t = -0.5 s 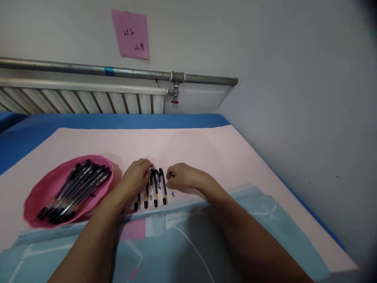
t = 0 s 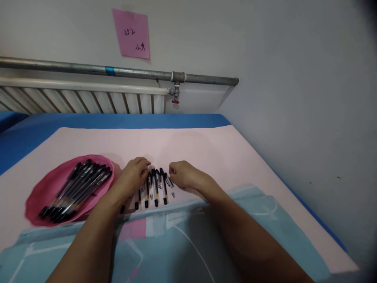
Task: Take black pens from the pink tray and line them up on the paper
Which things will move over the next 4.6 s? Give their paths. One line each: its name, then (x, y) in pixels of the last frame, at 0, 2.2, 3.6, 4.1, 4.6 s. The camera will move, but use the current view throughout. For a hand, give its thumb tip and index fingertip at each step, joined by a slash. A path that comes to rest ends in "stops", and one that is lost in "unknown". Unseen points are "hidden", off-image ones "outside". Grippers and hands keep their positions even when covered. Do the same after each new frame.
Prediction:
black pen: hidden (80, 176) (154, 170) (153, 173) (155, 174)
left hand: (150, 166)/(152, 165) (96, 174)/(95, 182) (164, 161)/(159, 171) (164, 163)/(158, 173) (163, 160)/(162, 173)
right hand: (173, 178)/(170, 178) (178, 177)/(175, 177) (175, 147)/(176, 148) (162, 152)/(166, 156) (161, 150)/(167, 154)

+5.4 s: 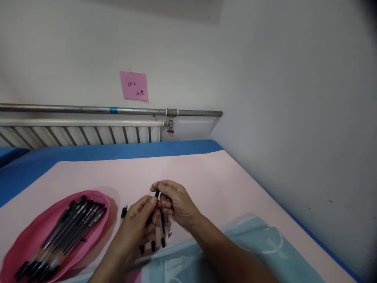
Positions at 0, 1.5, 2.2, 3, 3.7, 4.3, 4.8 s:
black pen: (151, 211) (151, 213) (150, 219) (175, 214) (173, 218) (170, 220) (167, 221)
thin pen ink refill: hidden (159, 194) (168, 193) (184, 209) (176, 216) (172, 219) (171, 220)
left hand: (157, 197)/(159, 208) (158, 198)/(160, 209) (163, 204)/(157, 220) (176, 199)/(173, 206) (156, 201)/(156, 203) (153, 200)/(153, 202) (152, 201)/(152, 203)
right hand: (158, 186)/(156, 188) (165, 181)/(166, 181) (180, 173)/(182, 174) (180, 186)/(181, 187) (172, 198)/(171, 199) (169, 205)/(169, 207) (168, 208)/(169, 210)

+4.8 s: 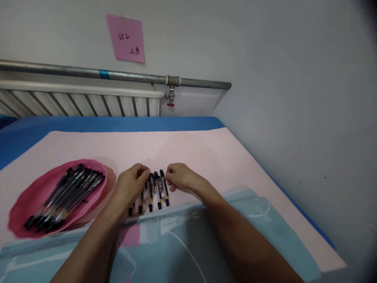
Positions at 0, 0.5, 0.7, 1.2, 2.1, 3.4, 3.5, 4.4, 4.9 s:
left hand: (150, 170)/(150, 173) (157, 183)/(157, 184) (159, 185)/(160, 186) (161, 182)/(164, 181) (156, 183)/(159, 182) (140, 170)/(139, 170) (118, 162)/(118, 163) (95, 181)/(88, 189) unknown
right hand: (166, 178)/(167, 179) (171, 183)/(172, 183) (172, 182)/(172, 183) (170, 183)/(171, 183) (177, 193)/(178, 193) (175, 182)/(169, 178) (174, 181)/(169, 177) (177, 167)/(175, 166) (177, 168)/(175, 167)

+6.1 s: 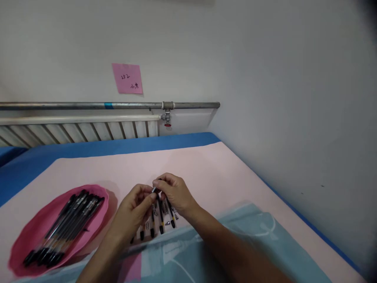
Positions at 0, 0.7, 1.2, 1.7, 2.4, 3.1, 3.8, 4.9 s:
black pen: (144, 204) (150, 202) (153, 206) (152, 208) (151, 207) (151, 207) (151, 206) (148, 212)
black and clear pen cap: (156, 189) (172, 188) hidden hidden hidden hidden hidden (192, 179)
left hand: (157, 192)/(154, 193) (163, 192)/(159, 200) (165, 193)/(162, 204) (162, 193)/(161, 203) (158, 193)/(160, 200) (159, 194)/(160, 201) (159, 192)/(161, 200) (162, 199)/(157, 210)
right hand: (155, 181)/(155, 185) (167, 178)/(171, 181) (163, 183)/(165, 188) (159, 184)/(164, 188) (160, 184)/(159, 185) (159, 184)/(161, 184) (160, 183)/(163, 184) (188, 167)/(190, 168)

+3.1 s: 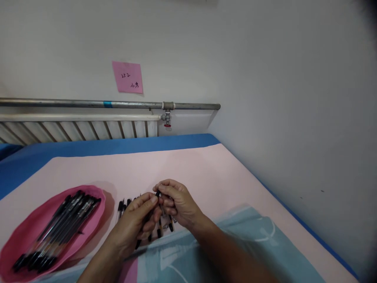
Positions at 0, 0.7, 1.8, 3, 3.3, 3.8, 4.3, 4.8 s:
black pen: (149, 211) (149, 210) (145, 216) (167, 228) (180, 203) (175, 209) stops
thin pen ink refill: hidden hidden (177, 181) (175, 230) (183, 204) (178, 209) stops
left hand: (157, 197)/(158, 204) (157, 195)/(159, 204) (160, 202)/(155, 214) (164, 204)/(158, 193) (152, 194)/(149, 189) (154, 196)/(151, 190) stops
right hand: (158, 187)/(159, 187) (159, 186)/(161, 186) (187, 169)/(189, 170) (158, 198)/(159, 194) (177, 183)/(177, 182) (172, 189)/(171, 188) (176, 193)/(173, 193) (181, 201)/(178, 203)

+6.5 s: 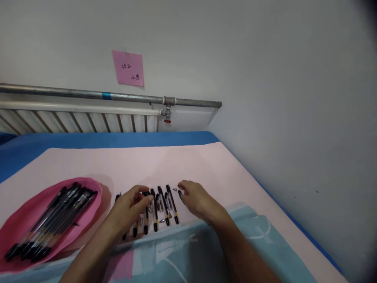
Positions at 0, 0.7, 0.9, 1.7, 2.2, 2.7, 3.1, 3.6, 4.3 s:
black pen: hidden hidden hidden hidden hidden hidden hidden (41, 212) (143, 219)
black and clear pen cap: (179, 193) (174, 188) (176, 190) (176, 196) (176, 202) (174, 200) (174, 200) (174, 200) hidden
left hand: (154, 195)/(151, 191) (154, 198)/(151, 194) (153, 199)/(150, 195) (151, 201)/(151, 196) (151, 201)/(150, 197) (88, 180)/(88, 183) (70, 189)/(64, 193) (59, 196)/(63, 196) (158, 194)/(158, 196)
right hand: (186, 195)/(177, 188) (178, 190)/(174, 188) (179, 192)/(176, 191) (176, 191)/(173, 188) (177, 194)/(173, 193) (176, 190)/(173, 193) (176, 189)/(174, 192) (175, 190)/(174, 192) (156, 189)/(152, 191)

